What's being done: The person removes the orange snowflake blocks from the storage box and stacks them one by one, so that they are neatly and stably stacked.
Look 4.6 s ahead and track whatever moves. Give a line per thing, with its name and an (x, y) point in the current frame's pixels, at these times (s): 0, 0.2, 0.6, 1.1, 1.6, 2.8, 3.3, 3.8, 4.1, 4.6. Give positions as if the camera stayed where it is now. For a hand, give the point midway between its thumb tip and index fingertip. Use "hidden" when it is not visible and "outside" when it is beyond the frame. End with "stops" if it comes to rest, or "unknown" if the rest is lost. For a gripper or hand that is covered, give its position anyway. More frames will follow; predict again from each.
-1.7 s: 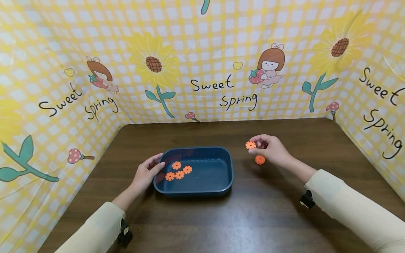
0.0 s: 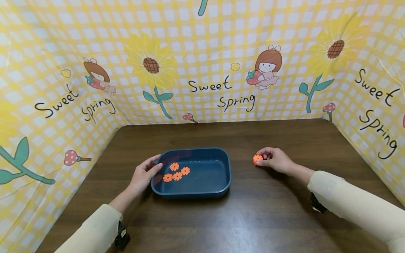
right hand: (250, 159) (250, 159) (249, 160) (250, 157) (248, 146) (186, 155) (174, 162) (174, 169) stops

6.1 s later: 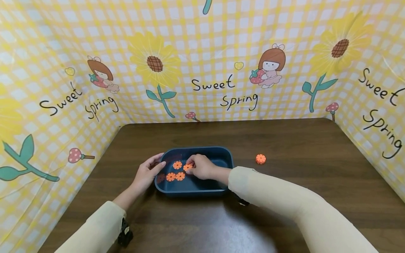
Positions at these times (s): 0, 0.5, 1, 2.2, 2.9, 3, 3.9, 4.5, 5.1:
orange snowflake block: (188, 168) (188, 165) (197, 155) (239, 145) (259, 146) (261, 147) (263, 156) stops
right hand: (180, 167) (181, 164) (190, 156) (231, 146) (251, 147) (253, 148) (255, 156) stops

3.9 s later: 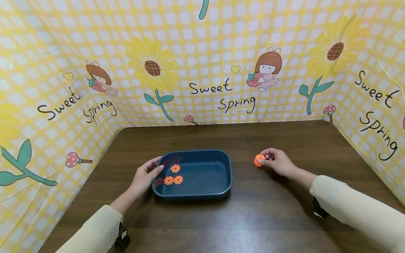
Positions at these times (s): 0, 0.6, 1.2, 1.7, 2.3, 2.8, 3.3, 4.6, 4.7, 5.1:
right hand: (253, 158) (251, 160) (251, 161) (251, 160) (252, 151) (239, 148) (209, 152) (170, 169) (171, 171) (170, 173)

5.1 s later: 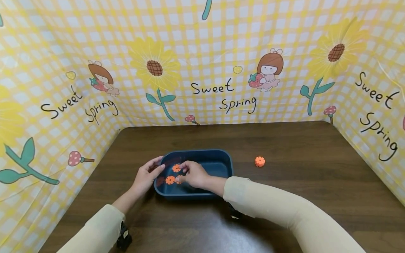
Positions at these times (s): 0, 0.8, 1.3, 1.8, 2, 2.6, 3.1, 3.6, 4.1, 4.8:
right hand: (171, 173) (172, 177) stops

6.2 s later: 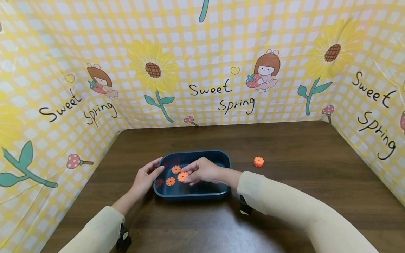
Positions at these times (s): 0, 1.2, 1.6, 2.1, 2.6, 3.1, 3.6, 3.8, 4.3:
orange snowflake block: (182, 176) (201, 159) (218, 151) (242, 146) (257, 150) (261, 156) (260, 157) stops
right hand: (177, 174) (195, 155) (211, 148) (236, 145) (251, 147) (254, 153) (254, 154) stops

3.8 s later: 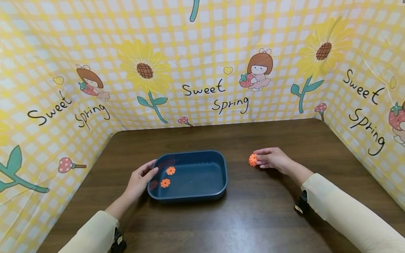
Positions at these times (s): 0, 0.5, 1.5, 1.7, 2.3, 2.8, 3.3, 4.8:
right hand: (248, 154) (248, 155) (248, 155) (248, 155) (248, 149) (230, 147) (199, 154) (156, 182)

